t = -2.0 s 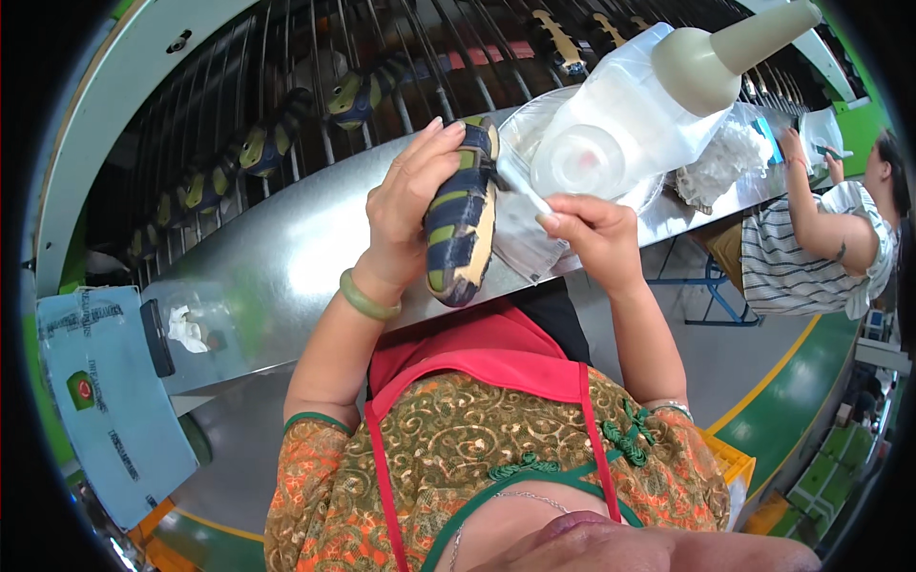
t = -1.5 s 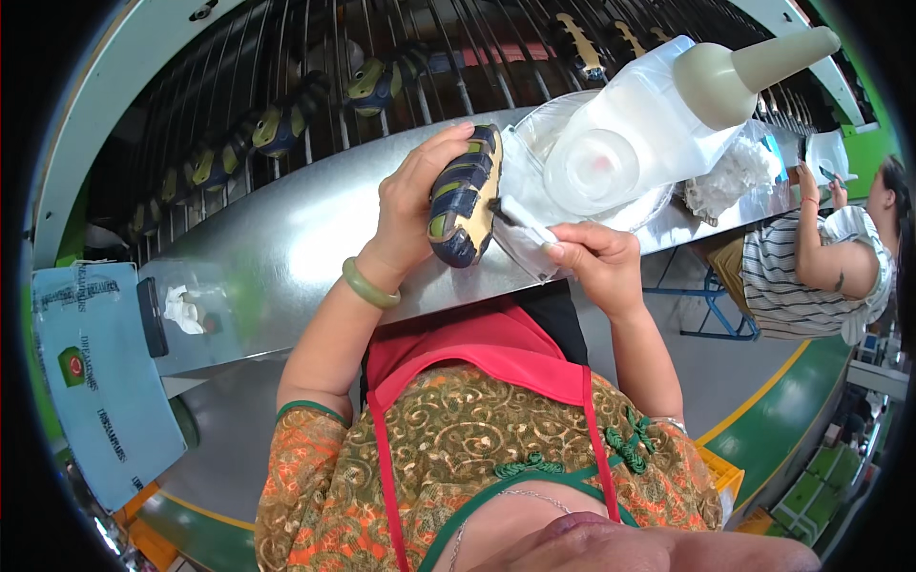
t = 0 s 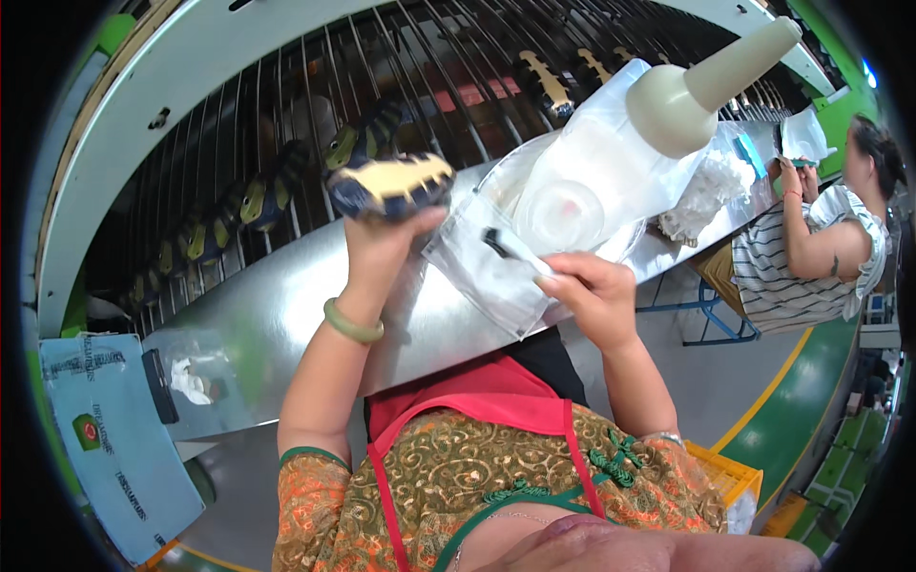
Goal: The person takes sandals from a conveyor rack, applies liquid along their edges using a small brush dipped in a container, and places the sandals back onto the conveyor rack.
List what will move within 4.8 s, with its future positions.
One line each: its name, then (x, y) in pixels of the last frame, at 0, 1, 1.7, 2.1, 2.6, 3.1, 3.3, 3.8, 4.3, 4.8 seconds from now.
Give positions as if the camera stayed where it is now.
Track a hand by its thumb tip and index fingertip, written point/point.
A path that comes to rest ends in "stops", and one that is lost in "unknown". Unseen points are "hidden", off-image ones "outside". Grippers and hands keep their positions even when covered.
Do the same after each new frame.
white brush with black bristles: (518, 252) (643, 307) (635, 320) (626, 316) (621, 293) (639, 238) (613, 230) (509, 222) (509, 244) (536, 239)
navy and green sandal: (391, 186) hidden hidden hidden hidden (382, 133) stops
navy and green sandal: (544, 83) (544, 83) (544, 83) (562, 83) (479, 88) (448, 236) (423, 244) (402, 234) (383, 287) (311, 301)
left hand: (442, 214)/(412, 170) (465, 88)/(461, 45) (521, 75)/(574, 54) (523, 78)/(583, 75) (436, 135)/(428, 36) (440, 265)/(367, 180) (431, 272)/(334, 205) (434, 280)/(358, 217) (422, 302)/(411, 198) (332, 363)/(349, 223)
right hand: (544, 280)/(542, 264) (635, 309)/(631, 296) (635, 321)/(633, 307) (630, 317)/(627, 302) (626, 312)/(620, 294) (575, 293)/(570, 247) (535, 304)/(542, 238) (477, 260)/(467, 221) (473, 286)/(453, 228) (486, 300)/(483, 241)

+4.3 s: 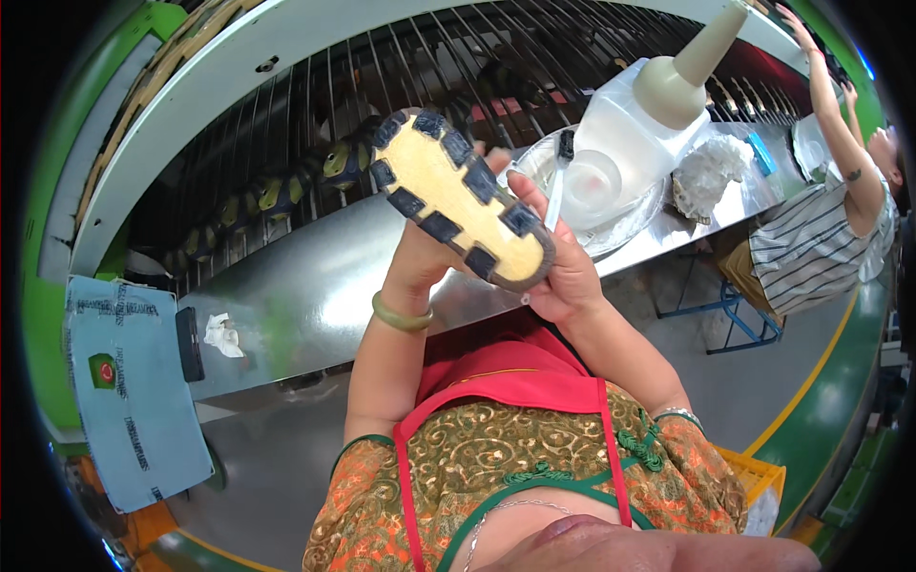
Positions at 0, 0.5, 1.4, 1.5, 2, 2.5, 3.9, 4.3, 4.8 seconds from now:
white brush with black bristles: (557, 186) (578, 177) (479, 191) (489, 207) (493, 192) (492, 236) (661, 269) (648, 273) (639, 264)
navy and green sandal: (461, 200) (388, 217) (446, 237) (450, 238) (454, 241) (449, 243) (569, 44) hidden hidden
navy and green sandal: (626, 70) (626, 70) (626, 70) (626, 70) (626, 70) (626, 70) (626, 70) (626, 70) (524, 87)
left hand: (489, 220)/(480, 149) (402, 273)/(424, 172) (440, 297)/(464, 227) (442, 298)/(466, 227) (442, 299)/(467, 230) (436, 297)/(465, 231) (594, 59)/(575, 55) (528, 80)/(517, 69) (499, 63)/(513, 86)
right hand: (530, 212)/(512, 178) (540, 224)/(537, 184) (530, 220)/(521, 196) (535, 231)/(527, 209) (535, 223)/(526, 198) (533, 249)/(524, 230) (661, 276)/(658, 263) (653, 281)/(649, 267) (643, 275)/(638, 268)

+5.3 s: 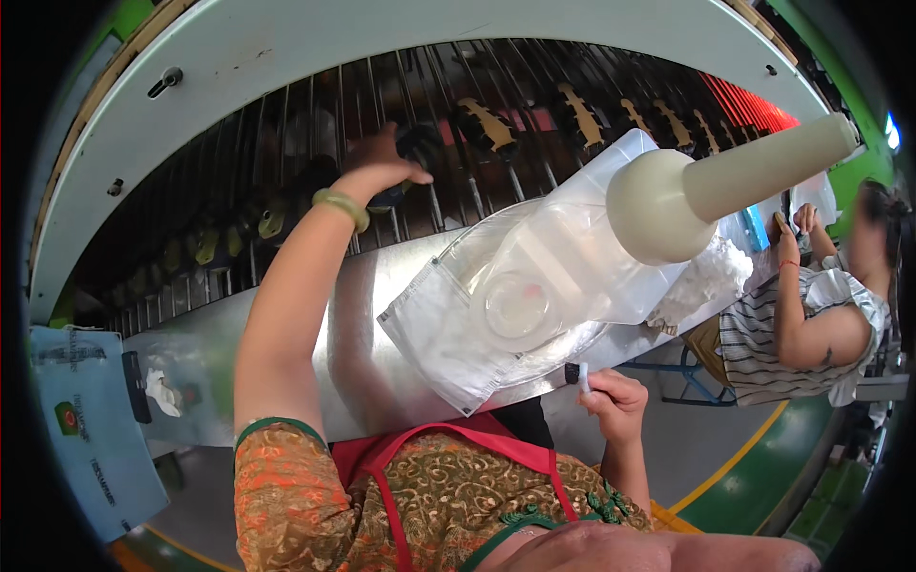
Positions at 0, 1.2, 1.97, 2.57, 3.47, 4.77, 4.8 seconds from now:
white brush with black bristles: (580, 376) (532, 317) (532, 294) (527, 285) (525, 325) (531, 314) (530, 314)
navy and green sandal: (404, 157) (266, 262) stops
navy and green sandal: (487, 124) (261, 372) (280, 337) (285, 339) (283, 362) (349, 349) (349, 350)
left hand: (415, 165)/(385, 116) (311, 372)/(266, 327) (329, 351)/(284, 301) (331, 349)/(282, 308) (336, 364)/(281, 321) (397, 363)/(334, 315) (399, 364)/(334, 315)
right hand: (583, 394)/(580, 378) (556, 346)/(567, 347) (557, 347)/(560, 337) (555, 338)/(557, 326) (563, 360)/(563, 352) (557, 343)/(566, 329) (558, 344)/(567, 331)

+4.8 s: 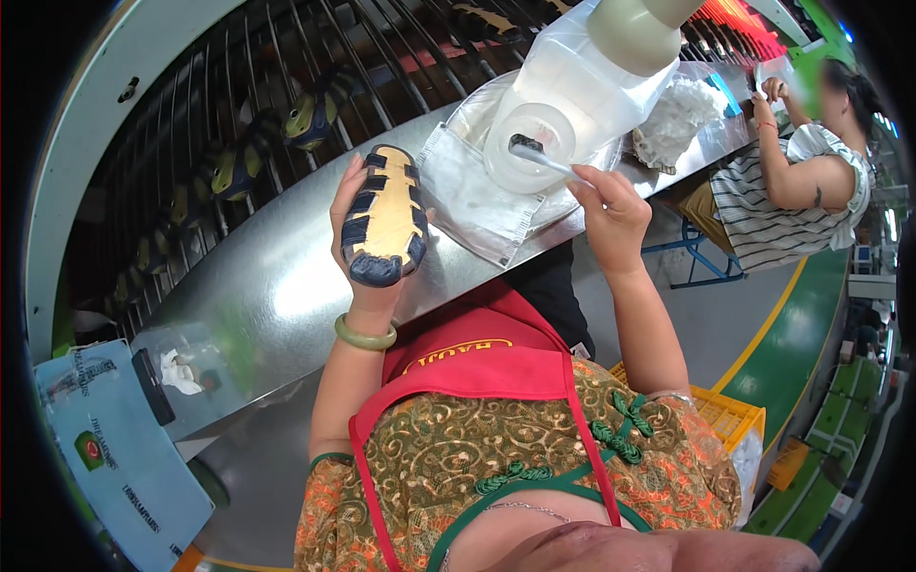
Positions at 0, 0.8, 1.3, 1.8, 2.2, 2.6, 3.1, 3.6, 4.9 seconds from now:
white brush with black bristles: (547, 160) (453, 223) (457, 190) (454, 173) (455, 154) (461, 164) (467, 202) (462, 253) (456, 192)
navy and green sandal: (385, 216) (404, 196) (420, 212) (425, 220) (430, 230) (430, 229) (425, 216) (421, 212) (425, 221)
left hand: (438, 218)/(370, 171) (422, 188)/(376, 154) (433, 196)/(392, 167) (432, 202)/(395, 176) (442, 213)/(401, 186) (442, 212)/(403, 181) (440, 206)/(403, 171) (436, 210)/(402, 172) (442, 295)/(444, 210)
right hand: (579, 181)/(584, 169) (505, 234)/(488, 232) (496, 223)/(492, 207) (495, 211)/(492, 190) (490, 185)/(491, 171) (494, 203)/(490, 181) (500, 229)/(496, 205) (503, 261)/(498, 235) (491, 219)/(483, 192)

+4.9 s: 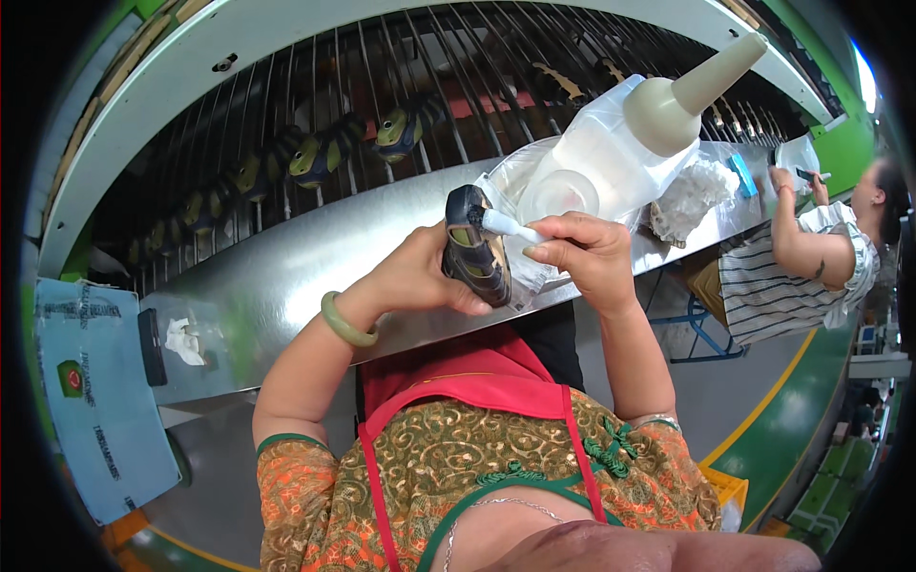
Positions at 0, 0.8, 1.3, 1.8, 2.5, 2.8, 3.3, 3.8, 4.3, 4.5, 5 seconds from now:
white brush with black bristles: (510, 226) (502, 208) (489, 229) (492, 230) (488, 253) (475, 265) (476, 229) (469, 273) (464, 292) (465, 298) (487, 212)
navy and green sandal: (477, 246) (453, 251) (451, 254) (452, 265) (446, 255) (432, 249) (440, 257) (428, 254) (425, 261) (421, 259) (376, 258)
left hand: (480, 311)/(493, 241) (417, 242)/(458, 213) (436, 255)/(449, 205) (436, 263)/(458, 219) (424, 245)/(449, 221) (413, 235)/(430, 203) (428, 246)/(434, 207) (405, 231)/(428, 214) (402, 230)/(441, 232) (399, 224)/(440, 224) (439, 284)/(395, 213)
right hand: (534, 253)/(532, 230) (525, 243)/(529, 224) (512, 263)/(510, 248) (516, 256)/(519, 237) (509, 280)/(508, 264) (500, 292)/(495, 279) (497, 264)/(494, 249) (495, 298)/(490, 279) (494, 301)/(488, 281) (492, 296)/(486, 277) (506, 250)/(502, 229)

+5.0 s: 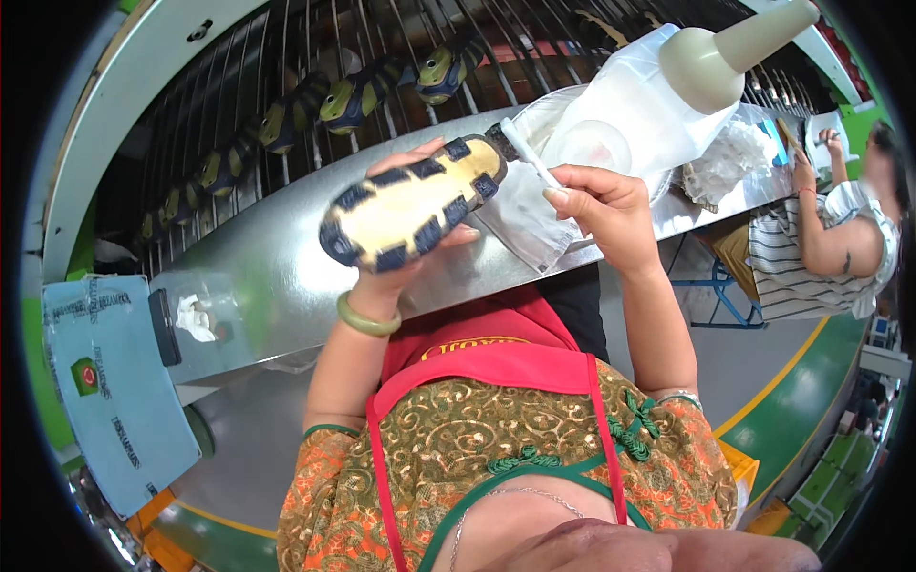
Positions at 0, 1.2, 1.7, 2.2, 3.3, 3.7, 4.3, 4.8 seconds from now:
white brush with black bristles: (531, 157) (532, 214) (529, 223) (526, 212) (603, 211) (566, 188) (574, 184) (607, 172)
navy and green sandal: (412, 203) (465, 206) (474, 206) (476, 209) (545, 24) hidden hidden hidden
navy and green sandal: hidden hidden hidden hidden hidden hidden (421, 71) (319, 172)
left hand: (480, 231)/(434, 154) (479, 201)/(464, 159) (485, 205)/(477, 163) (489, 227)/(490, 175) (568, 40)/(562, 37) (546, 70)/(555, 67) (442, 66)/(434, 41) (342, 202)/(337, 147)
right hand: (552, 197)/(546, 176) (560, 241)/(556, 220) (561, 243)/(555, 221) (558, 229)/(553, 207) (607, 235)/(605, 218) (588, 223)/(582, 207) (591, 224)/(588, 208) (635, 204)/(638, 193)

